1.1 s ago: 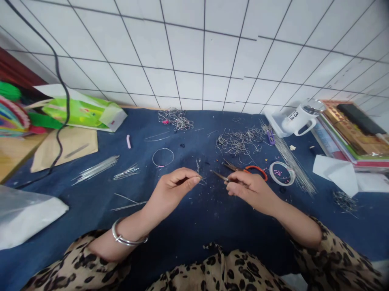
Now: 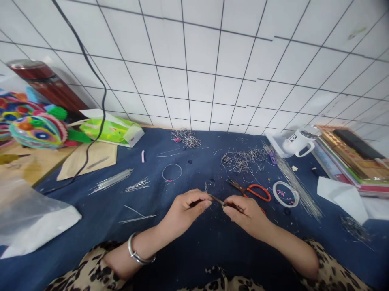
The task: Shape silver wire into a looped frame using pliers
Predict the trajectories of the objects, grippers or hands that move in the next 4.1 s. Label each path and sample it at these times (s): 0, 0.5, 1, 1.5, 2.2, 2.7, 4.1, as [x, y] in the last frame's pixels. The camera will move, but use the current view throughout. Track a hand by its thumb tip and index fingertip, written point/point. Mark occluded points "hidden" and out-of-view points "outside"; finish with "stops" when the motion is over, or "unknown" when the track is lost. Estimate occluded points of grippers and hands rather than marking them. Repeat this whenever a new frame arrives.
yellow-handled needle-nose pliers: [224, 204] [225, 204] [225, 205] [224, 209] [225, 219] [224, 220] [237, 222]
looped silver wire frame: [207, 196] [210, 201] [211, 194] [214, 187] [216, 191] [218, 192] [211, 202]
left hand: [210, 202]/[215, 202] [210, 202]/[215, 202] [210, 203]/[214, 203] [204, 202]/[211, 203] [203, 205]/[211, 207] [205, 205]/[211, 205] [204, 195]/[207, 192]
right hand: [226, 209]/[225, 211] [227, 209]/[225, 212] [225, 209]/[224, 211] [224, 213]/[222, 218] [226, 211]/[225, 231] [226, 211]/[223, 231] [220, 187]/[211, 184]

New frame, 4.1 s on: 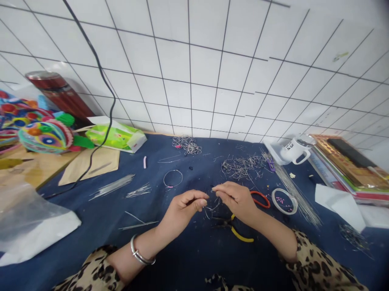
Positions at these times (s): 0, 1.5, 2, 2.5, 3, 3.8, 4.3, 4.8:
looped silver wire frame: [211, 208] [213, 213] [212, 215] [212, 216] [213, 218] [209, 216] [209, 208] [207, 193]
left hand: [205, 201]/[208, 198] [203, 205]/[208, 204] [203, 207]/[207, 206] [206, 206]/[209, 209] [210, 205]/[212, 205] [209, 205]/[211, 207] [208, 205]/[209, 204] [207, 208]/[212, 206]
right hand: [220, 192]/[212, 190] [215, 203]/[212, 208] [214, 205]/[212, 210] [217, 205]/[215, 209] [219, 202]/[216, 206] [219, 204]/[213, 202] [224, 205]/[220, 195] [236, 234]/[229, 216]

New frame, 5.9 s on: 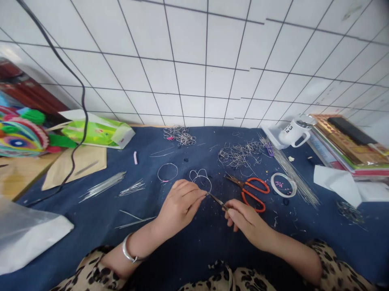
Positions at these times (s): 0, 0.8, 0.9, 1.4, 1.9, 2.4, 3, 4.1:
yellow-handled needle-nose pliers: [225, 206] [230, 220] [231, 222] [233, 223] [240, 225] [244, 226] [242, 229] [234, 227]
looped silver wire frame: [201, 181] [201, 184] [202, 185] [202, 184] [203, 185] [205, 187] [207, 189] [203, 188]
left hand: [201, 198]/[208, 194] [203, 203]/[210, 199] [204, 204]/[211, 200] [203, 205]/[211, 201] [203, 206]/[213, 203] [204, 208]/[212, 206] [205, 208]/[212, 208] [206, 209]/[213, 204]
right hand: [230, 210]/[226, 214] [232, 214]/[228, 220] [233, 214]/[231, 221] [233, 215]/[231, 225] [231, 222]/[229, 212] [233, 220]/[230, 210] [231, 224]/[229, 213] [228, 223]/[227, 216]

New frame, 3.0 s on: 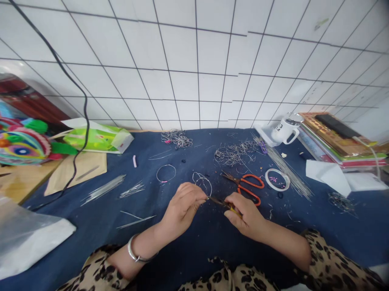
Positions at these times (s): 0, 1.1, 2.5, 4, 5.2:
right hand: [226, 214]/[224, 206] [224, 214]/[222, 209] [224, 221]/[225, 204] [225, 212]/[226, 214] [224, 218]/[224, 205]

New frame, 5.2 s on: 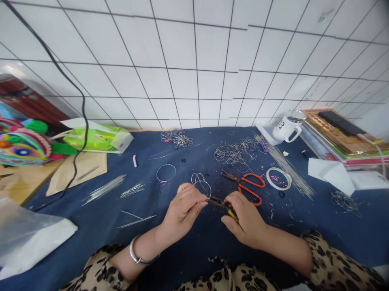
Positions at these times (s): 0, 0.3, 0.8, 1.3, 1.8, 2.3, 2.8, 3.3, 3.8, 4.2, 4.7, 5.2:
looped silver wire frame: [201, 184] [203, 186] [208, 192] [209, 194] [210, 193] [211, 196] [209, 192] [209, 191] [212, 188] [209, 189] [209, 191] [199, 222]
left hand: [204, 203]/[209, 203] [205, 204]/[207, 208] [208, 206]/[207, 214] [209, 207]/[207, 216] [210, 212]/[209, 210] [210, 211]/[207, 214] [207, 207]/[206, 211] [207, 206]/[209, 208] [205, 201]/[210, 197] [205, 202]/[210, 202] [203, 206]/[210, 204] [204, 205]/[208, 209]
right hand: [224, 218]/[224, 205] [224, 220]/[225, 206] [224, 224]/[225, 209] [226, 221]/[225, 212] [227, 221]/[226, 211] [226, 223]/[225, 214] [226, 221]/[224, 214] [226, 218]/[225, 211] [227, 210]/[226, 205] [225, 210]/[225, 209] [226, 212]/[226, 211] [225, 220]/[224, 222]

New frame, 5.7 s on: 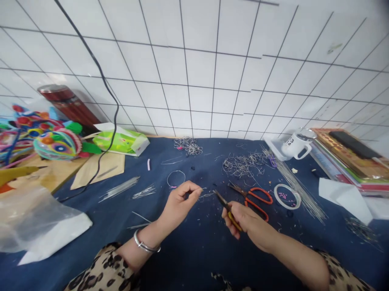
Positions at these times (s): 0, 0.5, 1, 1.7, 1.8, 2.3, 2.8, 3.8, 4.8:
yellow-handled needle-nose pliers: [229, 211] [208, 191] [214, 184] [214, 181] [214, 182] [214, 183] [214, 184] [214, 190] [214, 183]
looped silver wire frame: [205, 195] [195, 183] [196, 185] [201, 184] [201, 185] [202, 185] [201, 187] [201, 193] [196, 189]
left hand: [200, 191]/[200, 194] [190, 178]/[193, 182] [189, 176]/[191, 178] [195, 185]/[197, 185] [195, 186]/[198, 186] [197, 187]/[201, 185] [195, 187]/[200, 186] [195, 190]/[203, 190] [191, 177]/[190, 182]
right hand: [233, 207]/[225, 217] [210, 187]/[205, 197] [211, 189]/[213, 185] [216, 186]/[218, 179] [216, 186]/[218, 180] [218, 185]/[219, 181] [218, 188]/[220, 183] [218, 192]/[222, 189] [213, 186]/[213, 187]

